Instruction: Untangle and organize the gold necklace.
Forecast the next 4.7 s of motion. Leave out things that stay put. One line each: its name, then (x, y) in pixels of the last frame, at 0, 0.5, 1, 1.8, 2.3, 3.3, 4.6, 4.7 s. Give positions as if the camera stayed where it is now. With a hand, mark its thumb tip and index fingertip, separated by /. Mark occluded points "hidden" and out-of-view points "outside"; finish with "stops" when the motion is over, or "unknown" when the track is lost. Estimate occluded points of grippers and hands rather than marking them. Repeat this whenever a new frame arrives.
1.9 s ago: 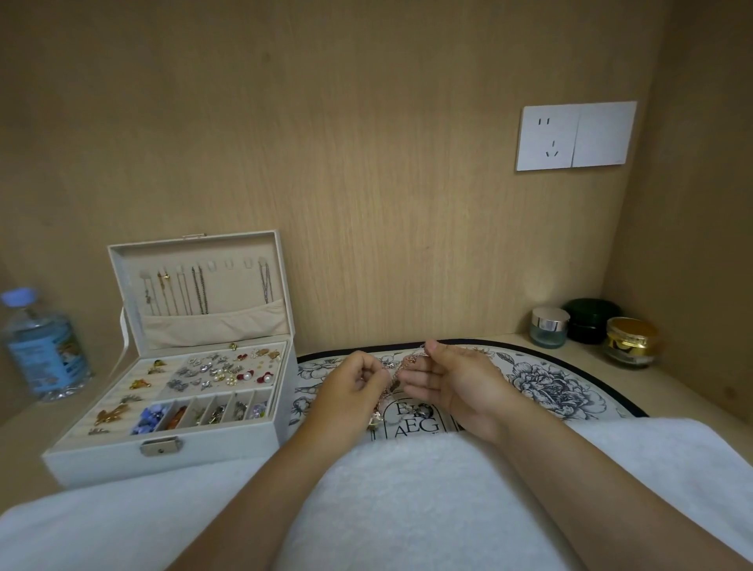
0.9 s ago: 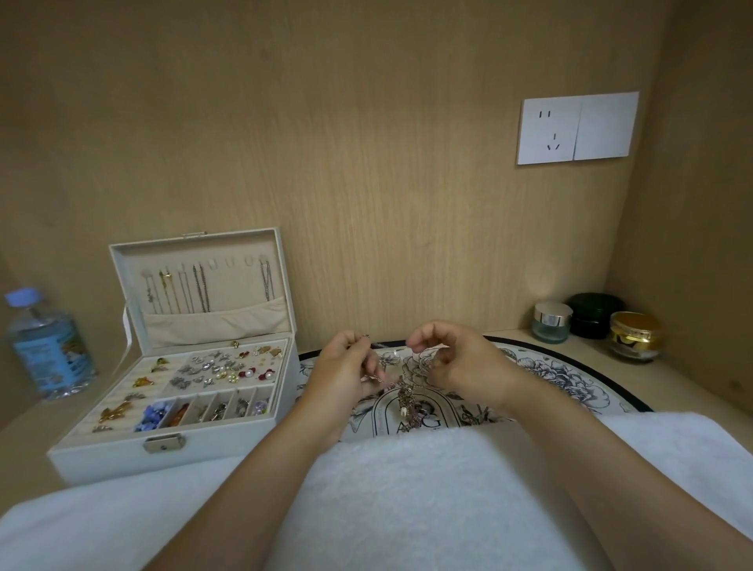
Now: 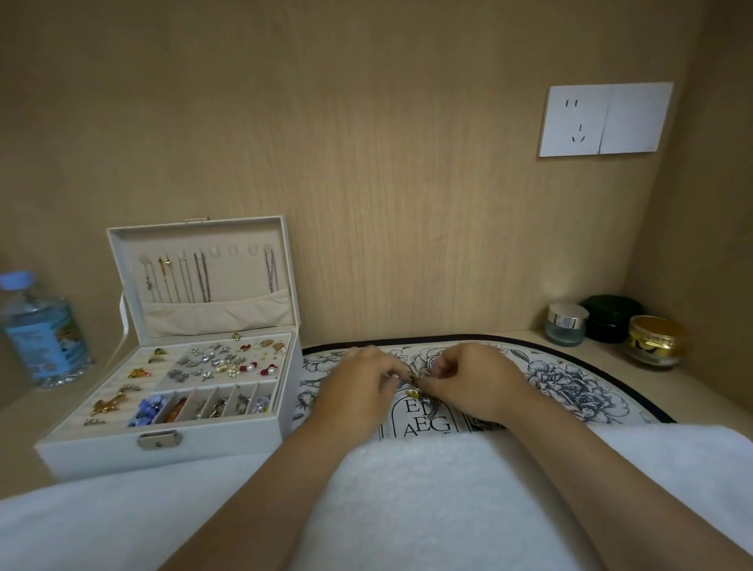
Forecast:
tangled gold necklace: (418, 394) (424, 380) (403, 373) (413, 394) (407, 396) (394, 382) (392, 391) (395, 393)
left hand: (399, 375)/(411, 371) (442, 408)/(412, 390) (410, 373)/(409, 366) (414, 380)/(414, 375) (407, 380)/(412, 379) (385, 346)/(380, 363) (373, 340)/(385, 354) (364, 339)/(376, 355)
right hand: (420, 380)/(438, 387) (424, 357)/(430, 380) (424, 352)/(429, 374) (414, 347)/(431, 383) (410, 376)/(410, 373) (417, 378)/(419, 388) (396, 407)/(393, 394) (399, 407)/(398, 391)

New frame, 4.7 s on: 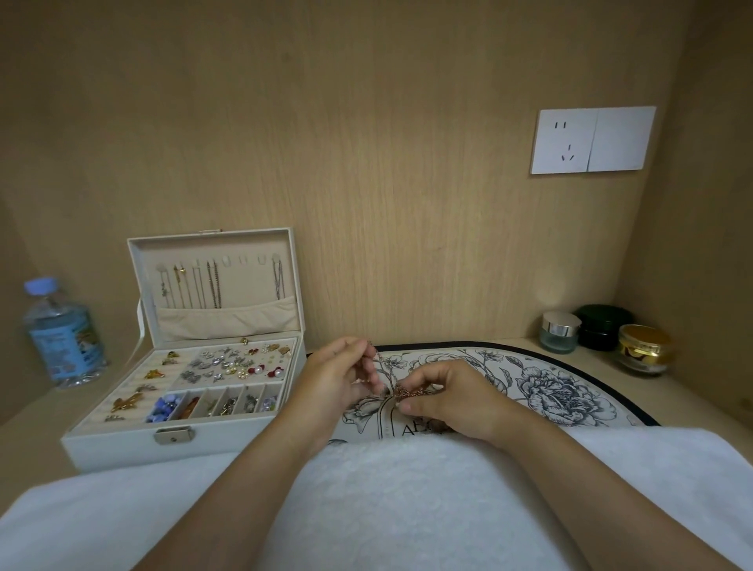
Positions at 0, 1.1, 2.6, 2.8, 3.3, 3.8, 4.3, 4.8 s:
tangled gold necklace: (393, 394) (407, 401) (395, 399) (391, 403) (394, 398) (394, 395) (395, 394) (406, 394)
left hand: (365, 343)/(376, 359) (352, 359)/(359, 363) (387, 377)/(398, 382) (387, 376)/(397, 382) (386, 365)/(388, 371) (378, 364)/(392, 375) (394, 376)/(405, 376) (405, 390)/(401, 380)
right hand: (397, 408)/(397, 392) (399, 393)/(402, 394) (412, 395)/(409, 383) (387, 427)/(401, 393) (407, 390)/(399, 380) (409, 391)/(403, 370) (416, 377)/(405, 365) (402, 381)/(403, 376)

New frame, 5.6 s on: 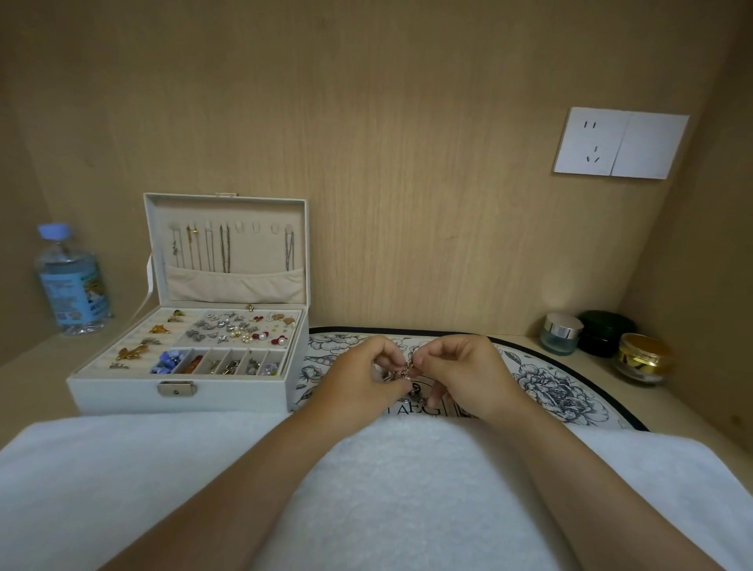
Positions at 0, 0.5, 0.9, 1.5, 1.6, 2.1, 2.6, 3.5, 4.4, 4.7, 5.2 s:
left hand: (411, 382)/(404, 366) (398, 360)/(397, 354) (381, 340)/(383, 333) (387, 338)/(386, 331) (396, 345)/(397, 337) (404, 358)/(415, 346) (403, 363)/(418, 341) (405, 384)/(404, 354) (392, 393)/(389, 361) (377, 359)/(386, 362) (388, 373)/(392, 376)
right hand: (414, 356)/(413, 365) (407, 355)/(406, 366) (410, 350)/(414, 367) (408, 350)/(404, 358) (406, 346)/(406, 359) (407, 353)/(403, 353) (412, 346)/(405, 352) (429, 333)/(427, 326) (450, 367)/(440, 374) (440, 375)/(420, 374) (413, 368)/(418, 369)

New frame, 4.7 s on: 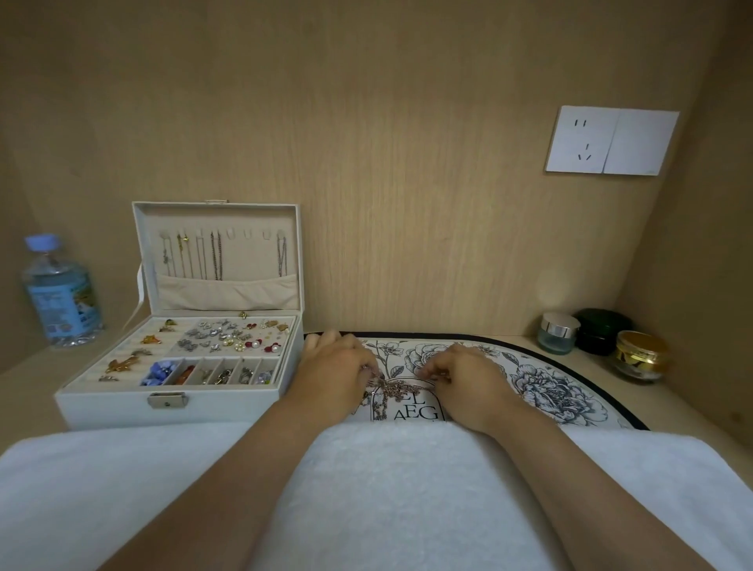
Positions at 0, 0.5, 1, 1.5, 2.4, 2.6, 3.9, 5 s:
tangled gold necklace: (392, 390) (395, 383) (364, 366) (390, 352) (394, 355) (393, 354) (374, 378) (364, 378)
left hand: (373, 364)/(382, 366) (384, 378)/(388, 381) (342, 330)/(350, 335) (381, 328)/(387, 307) (385, 330)/(397, 326) (392, 331)/(401, 328) (349, 347)/(358, 348) (381, 322)/(384, 317)
right hand: (437, 378)/(417, 378) (409, 372)/(414, 373) (401, 344)/(397, 340) (403, 335)/(409, 355) (396, 344)/(397, 342) (398, 342)/(400, 344) (376, 362)/(366, 365) (387, 313)/(385, 322)

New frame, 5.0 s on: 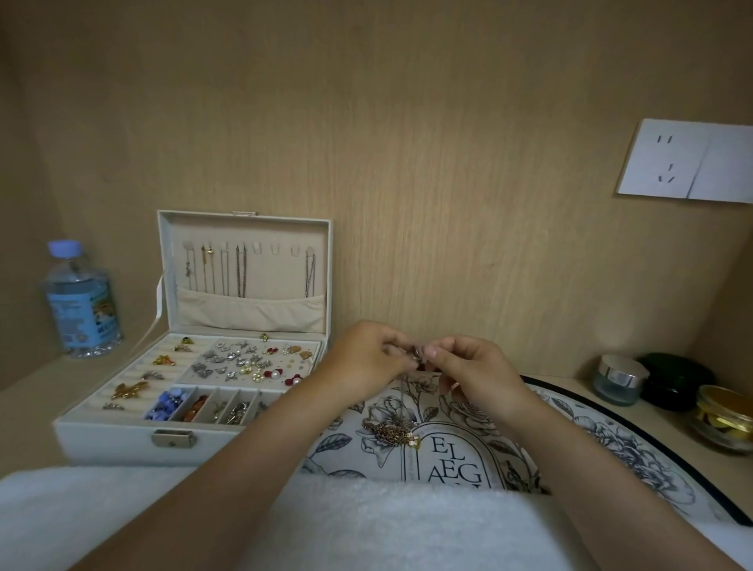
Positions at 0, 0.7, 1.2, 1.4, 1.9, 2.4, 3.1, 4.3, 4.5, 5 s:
tangled gold necklace: (395, 424) (408, 417) (436, 413) (428, 412) (425, 394) (432, 399) (428, 396) (430, 373) stops
left hand: (418, 358)/(421, 353) (374, 382)/(393, 384) (439, 414)/(431, 412) (421, 398)/(426, 404) (437, 384)/(436, 368) (431, 387)/(442, 374) (430, 379)/(432, 366) (400, 337)/(404, 345) (407, 339)/(408, 347) (413, 352)/(412, 363)
right hand: (425, 349)/(422, 359) (462, 417)/(462, 417) (450, 415)/(451, 415) (451, 385)/(452, 398) (451, 360)/(455, 367) (445, 377)/(444, 380) (441, 381)/(443, 377) (453, 354)/(477, 367) (465, 344)/(472, 354) (477, 336)/(487, 346)

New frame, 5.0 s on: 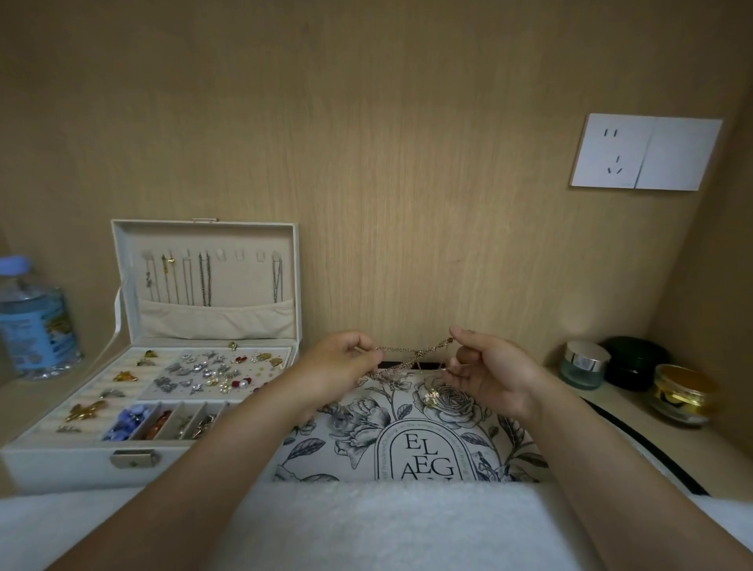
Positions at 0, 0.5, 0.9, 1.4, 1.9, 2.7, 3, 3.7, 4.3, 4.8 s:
tangled gold necklace: (402, 372) (413, 401) (412, 403) (401, 412) (409, 403) (406, 405) (415, 420) (420, 399) (437, 426) (430, 418)
left hand: (383, 351)/(382, 362) (381, 399)/(367, 399) (372, 406)/(375, 393) (344, 411)/(341, 417) (394, 401)/(404, 391) (390, 406)/(389, 401) (385, 406)/(389, 403) (384, 411)/(381, 422) (410, 421)/(413, 418) (422, 410)/(421, 408)
right hand: (446, 331)/(455, 341) (460, 394)/(477, 392) (457, 402)/(441, 392) (473, 451)/(485, 442) (439, 408)/(446, 411) (424, 385)/(437, 404) (448, 424)/(448, 426) (442, 386)/(444, 381) (430, 408)/(428, 407) (430, 374)/(427, 382)

